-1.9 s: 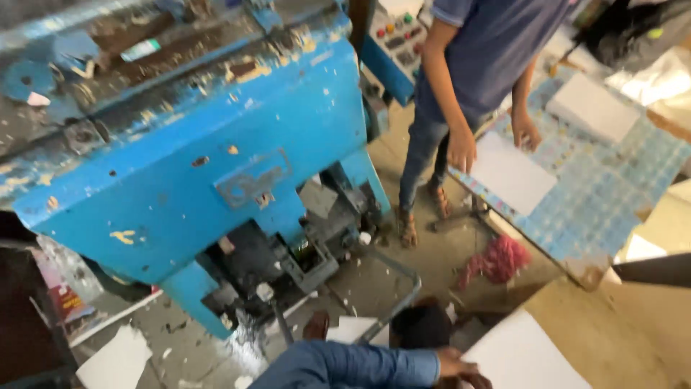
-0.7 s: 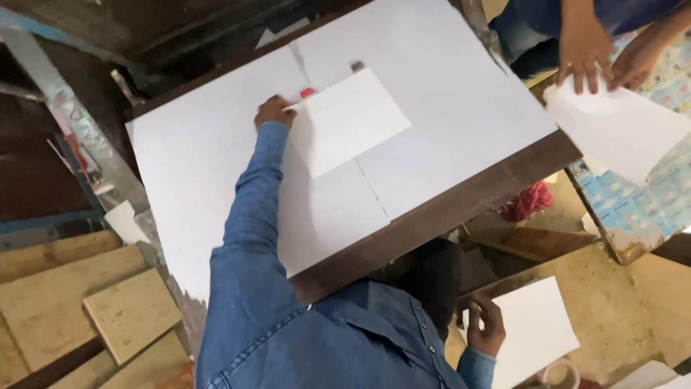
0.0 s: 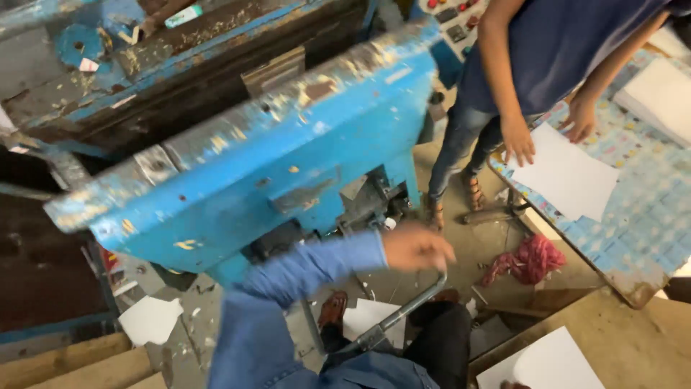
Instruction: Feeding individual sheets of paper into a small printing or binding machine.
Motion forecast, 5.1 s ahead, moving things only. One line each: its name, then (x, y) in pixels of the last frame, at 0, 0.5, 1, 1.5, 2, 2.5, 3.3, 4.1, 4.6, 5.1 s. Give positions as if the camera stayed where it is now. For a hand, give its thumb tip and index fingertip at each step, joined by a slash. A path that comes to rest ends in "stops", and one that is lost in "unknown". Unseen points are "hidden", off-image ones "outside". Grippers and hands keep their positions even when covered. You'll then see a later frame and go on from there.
white paper sheet: (531, 361) (501, 337) (396, 118) (350, 188) (306, 162) hidden hidden (535, 154) stops
white paper sheet: hidden (549, 369) (549, 369) (549, 369) (549, 369) (560, 381) (392, 127) (311, 180) hidden hidden
white paper sheet: hidden hidden hidden hidden hidden hidden (537, 371) (537, 371) (552, 382) (495, 340)
left hand: (445, 265)/(454, 257) (466, 344)/(468, 327) (304, 109)/(304, 97) (304, 180)/(297, 173) (297, 147)/(289, 130) (501, 363)/(501, 371) (326, 118)/(326, 108) (256, 175)/(246, 171) (428, 268)/(436, 263) (459, 320)/(460, 314)

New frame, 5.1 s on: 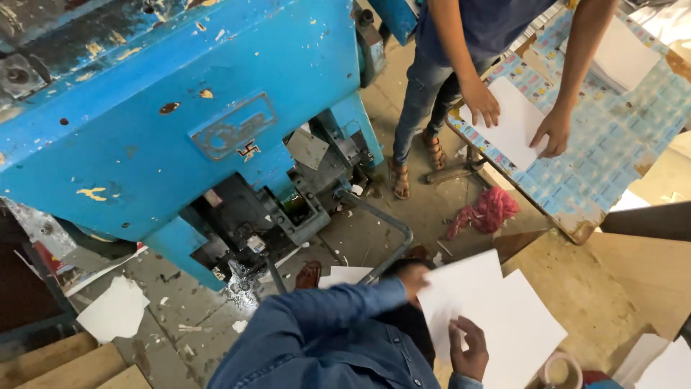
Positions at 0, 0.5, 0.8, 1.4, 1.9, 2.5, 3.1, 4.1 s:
white paper sheet: (466, 303) (353, 70) (302, 95) (258, 118) hidden hidden (513, 108) (513, 108)
white paper sheet: (529, 330) (529, 330) (529, 330) (529, 330) (519, 327) (418, 219) (303, 114) hidden
left hand: (433, 286)/(435, 281) (268, 60)/(269, 46) (240, 83)/(235, 75) (233, 101)/(220, 86) (436, 273)/(447, 275) (374, 201)/(376, 194) (244, 113)/(235, 107) (453, 273)/(459, 275)
right hand: (452, 326)/(456, 320) (432, 279)/(435, 271) (430, 259)/(431, 249) (451, 302)/(465, 311) (479, 320)/(484, 323) (432, 313)/(434, 306) (409, 283)/(409, 275) (478, 320)/(482, 324)

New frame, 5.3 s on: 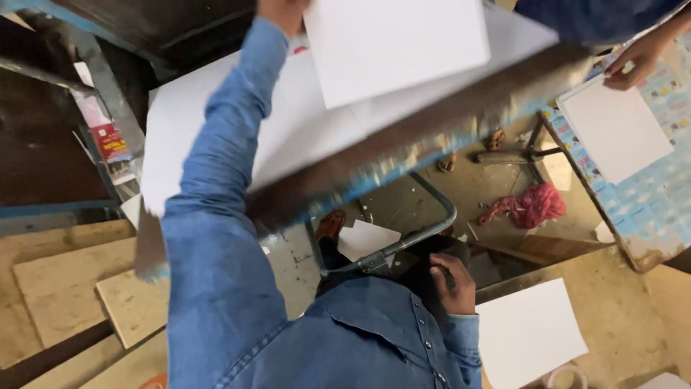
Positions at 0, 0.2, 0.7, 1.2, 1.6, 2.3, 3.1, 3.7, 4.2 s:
white paper sheet: (394, 38) (367, 118) (331, 97) hidden hidden (643, 160) stops
white paper sheet: (529, 333) (529, 333) (529, 333) (559, 363) (506, 317) (442, 193) (373, 59) (523, 256) (510, 335)
left hand: (322, 0)/outside (316, 108)/(305, 106) (289, 69)/(276, 55) (473, 293)/(484, 290) (455, 272)/(459, 264) unknown
right hand: (434, 269)/(435, 258) (453, 289)/(455, 279) (473, 329)/(486, 339) (493, 344)/(500, 352) (459, 331)/(461, 324) (473, 276)/(475, 271) (507, 323)/(517, 320) (549, 273)/(533, 221) (566, 305)/(558, 308)

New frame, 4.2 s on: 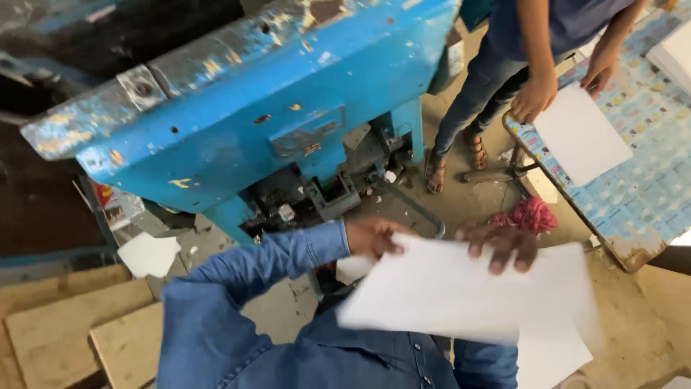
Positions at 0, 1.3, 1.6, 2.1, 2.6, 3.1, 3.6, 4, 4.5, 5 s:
white paper sheet: (464, 290) (465, 290) (450, 303) (425, 176) (380, 151) (351, 135) hidden hidden hidden hidden
white paper sheet: (553, 351) (553, 351) (553, 351) (553, 351) (553, 351) (553, 351) (544, 344) (537, 329) (465, 195) (379, 73)
left hand: (399, 241)/(414, 236) (414, 219)/(419, 212) (410, 227)/(417, 223) (371, 130)/(376, 130) unknown
right hand: (528, 269)/(518, 270) (547, 290)/(545, 286) (535, 301)/(535, 300) (512, 270)/(512, 240) (527, 281)/(518, 268) (506, 319)/(517, 325) (497, 328)/(504, 334) (524, 341)/(518, 338) (485, 313)/(481, 306) (476, 275)/(475, 271)

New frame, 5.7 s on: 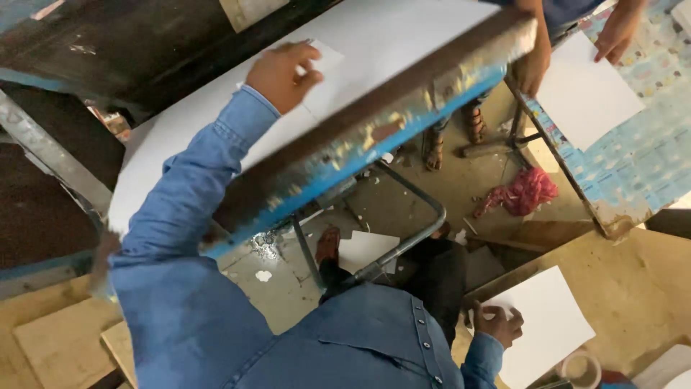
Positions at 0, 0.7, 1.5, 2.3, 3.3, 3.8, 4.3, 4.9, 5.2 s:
white paper sheet: (315, 63) hidden hidden (571, 79) (571, 79) (571, 79) hidden hidden hidden
white paper sheet: (534, 324) (502, 282) hidden (300, 52) hidden hidden (577, 77) stops
white paper sheet: hidden (535, 305) (535, 305) (535, 305) (472, 197) (344, 37) (306, 96) hidden hidden
white paper sheet: hidden hidden hidden hidden (532, 308) (532, 308) (532, 308) (548, 303) (515, 290)
left hand: (317, 80)/(314, 60) (470, 259)/(469, 256) unknown
right hand: (475, 305)/(486, 312) (474, 300)/(478, 296) (444, 250)/(446, 244) (471, 299)/(482, 308) (470, 290)/(473, 282) (446, 256)/(448, 248) (467, 284)/(477, 285) (504, 304)/(507, 311) (475, 298)/(483, 297)

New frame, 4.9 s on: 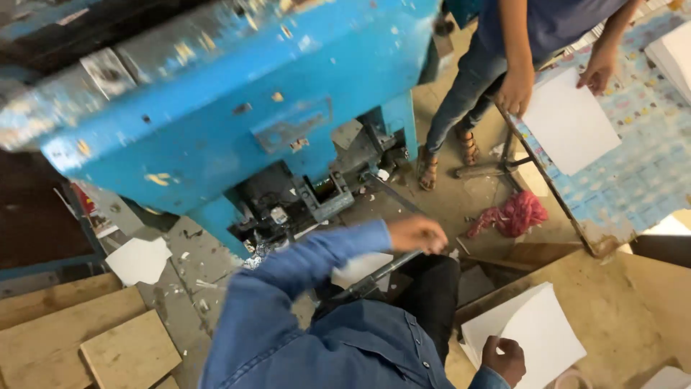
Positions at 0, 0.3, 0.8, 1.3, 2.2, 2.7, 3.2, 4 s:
white paper sheet: (534, 337) (503, 323) (441, 173) (336, 83) hidden hidden hidden (532, 117)
white paper sheet: hidden (526, 334) (526, 334) (526, 334) (521, 351) (485, 331) (423, 115) (315, 116)
left hand: (437, 247)/(445, 247) (470, 319)/(467, 319) (379, 155)/(382, 144) (274, 71)/(270, 70) (415, 199)/(424, 188) (440, 309)/(441, 308) (344, 102)/(347, 82) (259, 103)/(249, 95)
right hand: (492, 336)/(495, 344) (464, 330)/(472, 328) (448, 313)/(452, 306) (433, 279)/(435, 272) (470, 340)/(478, 347) (441, 331)/(445, 328) (422, 294)/(425, 285) (457, 323)/(469, 325)

